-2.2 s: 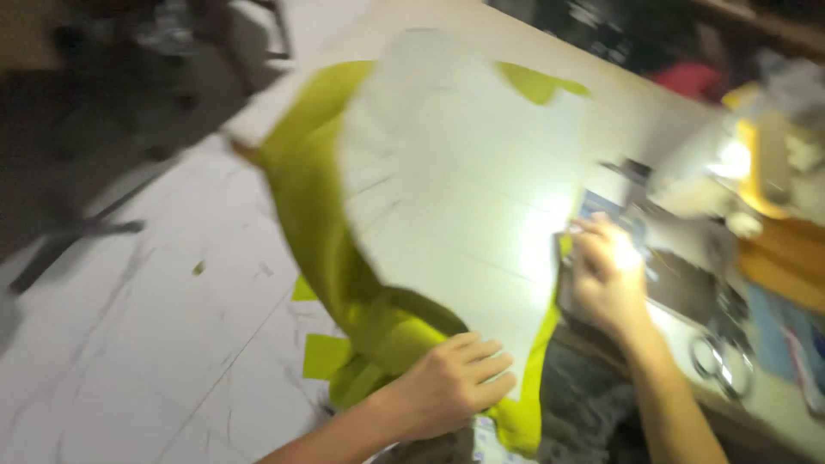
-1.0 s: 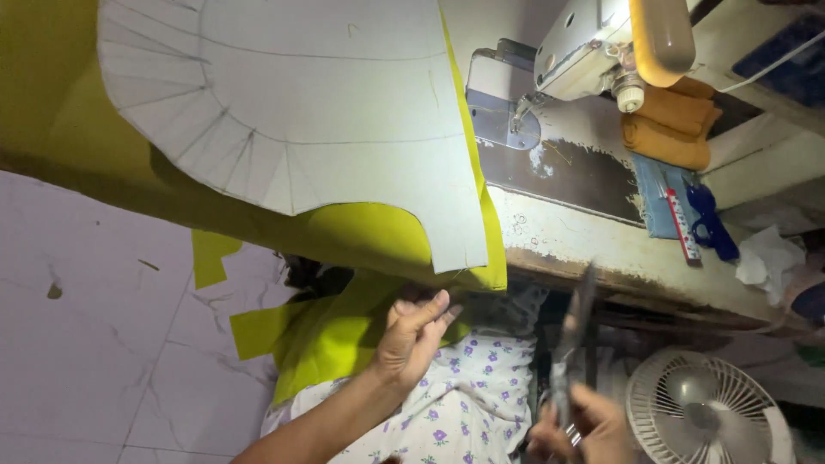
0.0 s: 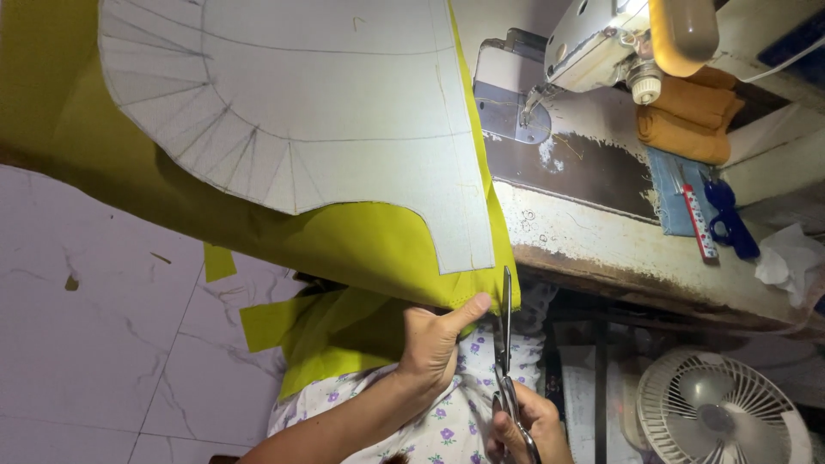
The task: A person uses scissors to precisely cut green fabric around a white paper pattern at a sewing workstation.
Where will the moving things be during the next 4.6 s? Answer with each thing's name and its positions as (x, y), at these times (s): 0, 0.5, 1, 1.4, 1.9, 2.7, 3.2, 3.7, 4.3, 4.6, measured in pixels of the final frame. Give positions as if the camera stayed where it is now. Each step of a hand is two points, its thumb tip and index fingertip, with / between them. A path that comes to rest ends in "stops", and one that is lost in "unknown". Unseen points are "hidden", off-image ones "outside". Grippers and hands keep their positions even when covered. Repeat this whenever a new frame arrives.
green fabric with white paper pattern: (297, 110) (299, 109) (298, 117) (304, 121) (305, 129) (310, 141) (319, 146) stops
large metal scissors: (504, 374) (504, 381) (499, 371) (500, 373) (497, 370) (493, 367) (498, 358) (504, 346) stops
left hand: (490, 299)/(468, 318) (490, 308)/(479, 289) (487, 321)/(467, 288) (486, 336)/(477, 319) (470, 342)/(462, 358) (457, 332)/(438, 316) (461, 349)/(447, 338) (466, 364)/(460, 381) (426, 437)/(432, 404) (417, 327)/(453, 296)
right hand: (495, 412)/(497, 422) (488, 415)/(495, 436) (481, 404)/(489, 428) (482, 404)/(490, 431) (473, 400)/(485, 417) (471, 397)/(481, 416) (483, 386)/(479, 399) (491, 368)/(480, 384) (477, 365)/(488, 392) (476, 367)/(490, 397)

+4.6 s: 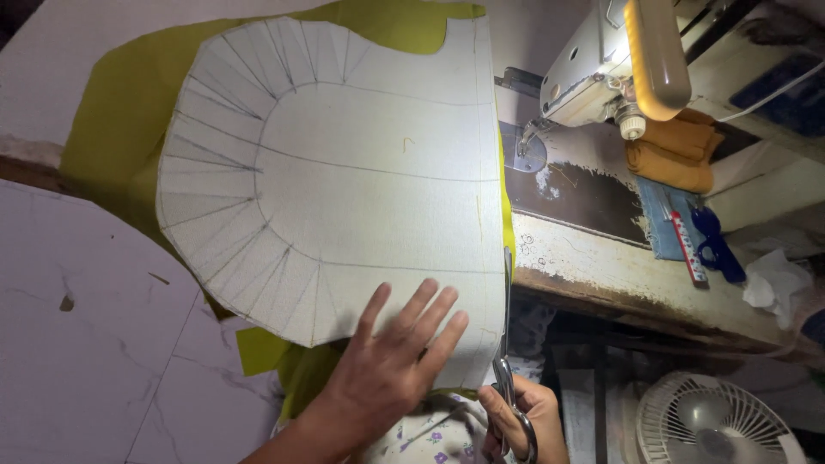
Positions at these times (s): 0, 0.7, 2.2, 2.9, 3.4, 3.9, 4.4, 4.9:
green fabric with white paper pattern: (335, 178) (335, 188) (338, 198) stops
large metal scissors: (503, 361) (505, 353) (510, 354) (502, 361) (505, 352) (503, 334) (508, 312) (511, 307)
left hand: (425, 345)/(460, 315) (434, 331)/(478, 303) (414, 362)/(471, 319) (416, 376)/(469, 311) (414, 375)/(470, 311) (413, 377)/(468, 313) stops
right hand: (479, 387)/(493, 418) (493, 367)/(490, 402) (517, 377)/(488, 409) (490, 389)/(490, 413) (495, 376)/(490, 405) (486, 360)/(486, 385) (500, 332)/(489, 360) (494, 330)/(497, 360)

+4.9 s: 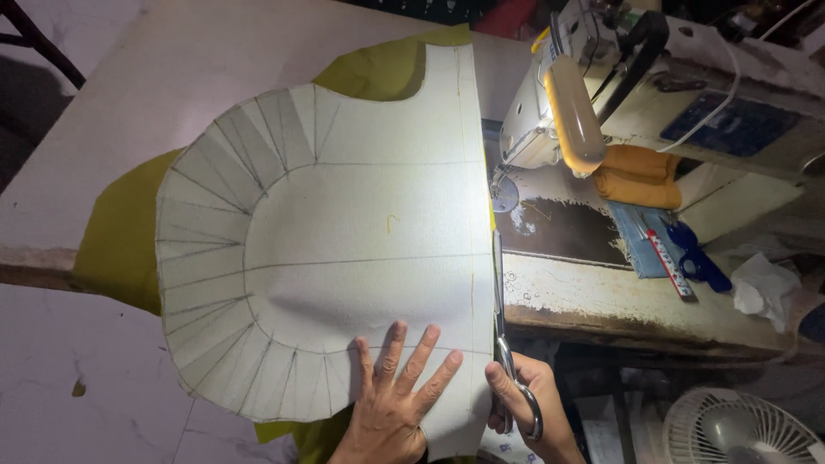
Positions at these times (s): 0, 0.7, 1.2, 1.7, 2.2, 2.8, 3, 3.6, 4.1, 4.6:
large metal scissors: (501, 339) (502, 324) (497, 321) (495, 320) (487, 320) (489, 314) (490, 310) (490, 287) (492, 285) (492, 274)
left hand: (416, 422)/(458, 356) (432, 411)/(455, 359) (404, 351)/(437, 296) (474, 98)/(440, 96) (432, 101)/(422, 106) (438, 100)/(419, 110) stops
right hand: (487, 364)/(496, 394) (485, 349)/(492, 374) (474, 350)/(507, 375) (466, 351)/(501, 376) (459, 343)/(501, 368) (458, 338)/(501, 367) (460, 335)/(502, 367) (460, 315)/(499, 342) (463, 315)/(499, 346) (462, 303)/(508, 334)

